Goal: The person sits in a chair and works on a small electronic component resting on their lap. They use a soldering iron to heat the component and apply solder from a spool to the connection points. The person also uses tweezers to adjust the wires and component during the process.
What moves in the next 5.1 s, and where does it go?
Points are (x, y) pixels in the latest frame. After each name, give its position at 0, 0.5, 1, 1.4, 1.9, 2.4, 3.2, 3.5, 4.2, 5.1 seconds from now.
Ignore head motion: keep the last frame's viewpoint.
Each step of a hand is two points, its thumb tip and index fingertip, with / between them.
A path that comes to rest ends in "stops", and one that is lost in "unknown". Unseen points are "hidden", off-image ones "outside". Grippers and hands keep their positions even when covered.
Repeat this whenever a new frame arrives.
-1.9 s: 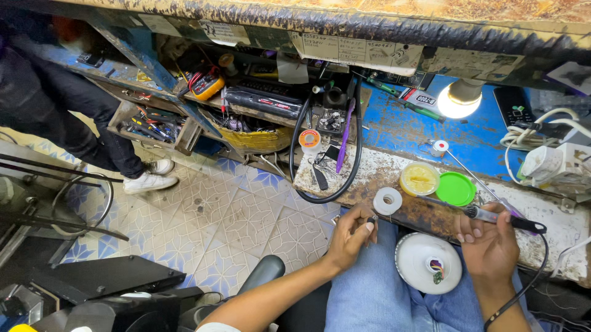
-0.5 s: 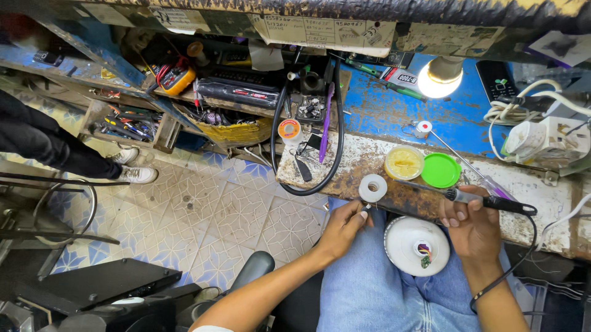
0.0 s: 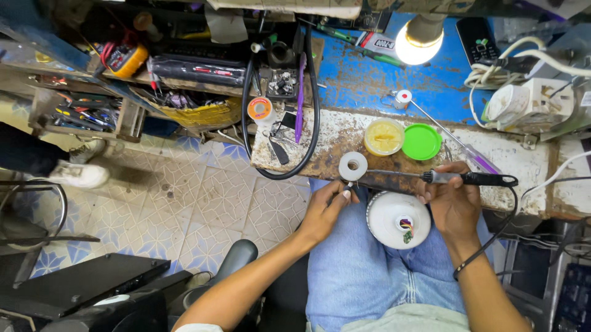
right hand: (456, 180)/(440, 171) (455, 182)/(445, 181) (443, 185)/(439, 183) (438, 185)/(433, 184) (436, 187)/(431, 182) (435, 186)/(429, 181) stops

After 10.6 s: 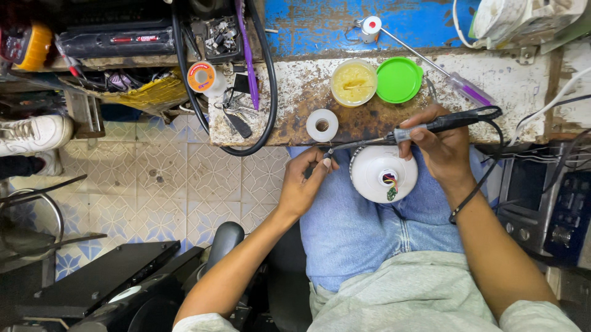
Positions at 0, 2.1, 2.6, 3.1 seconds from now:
small black connector with metal tip: (328, 154) (337, 170) stops
left hand: (328, 159)/(330, 173) (337, 177)/(339, 187) stops

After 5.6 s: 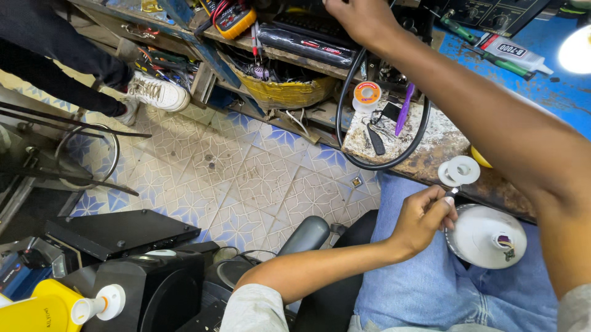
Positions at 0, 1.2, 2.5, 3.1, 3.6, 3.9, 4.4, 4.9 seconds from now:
small black connector with metal tip: (452, 193) (459, 201) (455, 199) (460, 205) (487, 242) (484, 247) stops
metal tweezers: hidden hidden hidden (535, 131) (519, 254) (509, 259) stops
black remote control: hidden (542, 92) (579, 82) (579, 82) (579, 82) hidden hidden hidden
left hand: (449, 201)/(450, 215) (457, 207)/(449, 221) (454, 206)/(452, 221) (460, 213)/(453, 228) (484, 246)/(468, 261) (483, 252)/(465, 266) stops

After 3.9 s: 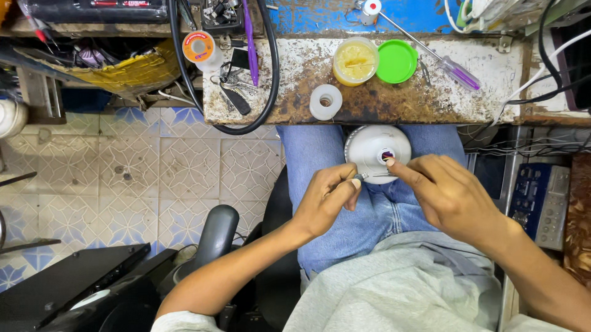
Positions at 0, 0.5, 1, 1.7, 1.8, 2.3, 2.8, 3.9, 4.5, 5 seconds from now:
small black connector with metal tip: (357, 177) (358, 176) (358, 178) (364, 184) (368, 189) (369, 190) (368, 195) (359, 180) (374, 187) (382, 185)
metal tweezers: (388, 175) (386, 176) (385, 176) (394, 166) (399, 159) (397, 190) (392, 193) (379, 207) (409, 192) (415, 188)
left hand: (357, 182)/(346, 203) (357, 182)/(346, 202) (357, 185)/(344, 202) (361, 188)/(344, 203) (364, 192)/(346, 206) (366, 199)/(348, 204) (367, 204)/(352, 206) (355, 188)/(339, 199) (377, 195)/(368, 199) (377, 191)/(391, 190)
right hand: (414, 181)/(390, 164) (413, 179)/(391, 170) (408, 181)/(385, 169) (409, 173)/(394, 163) (424, 164)/(406, 156) (408, 198)/(395, 185) (408, 200)/(393, 186) (378, 208)/(393, 208) (385, 187)/(382, 176) (395, 180)/(407, 162)

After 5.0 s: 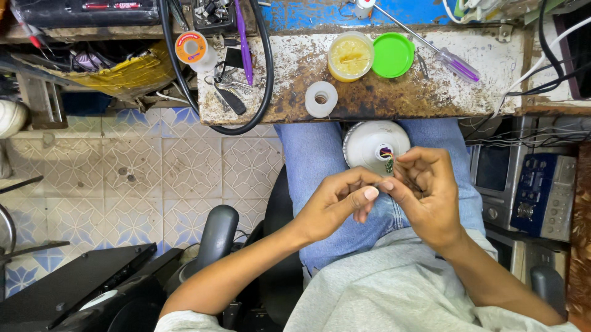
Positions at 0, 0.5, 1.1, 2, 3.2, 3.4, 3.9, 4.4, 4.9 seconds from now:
small black connector with metal tip: (377, 184) (363, 179) (370, 189) (377, 196) (383, 205) (384, 208) (385, 211) (383, 211) (384, 207)
metal tweezers: (411, 185) (407, 192) (400, 197) (407, 203) (413, 208) (412, 209) (404, 210) (433, 188) (434, 185)
left hand: (372, 189)/(386, 188) (372, 188)/(367, 175) (369, 192)/(370, 179) (371, 196)/(379, 189) (378, 200)/(387, 203) (378, 202)/(389, 205) (373, 206)/(389, 205) (364, 206)/(386, 206) (371, 205)/(386, 201)
right hand: (390, 178)/(402, 159) (392, 188)/(398, 180) (382, 196)/(382, 187) (385, 198)/(387, 195) (390, 207)/(389, 205) (395, 205)/(390, 207) (403, 215)/(394, 208) (400, 216)/(394, 208) (398, 211)/(399, 205)

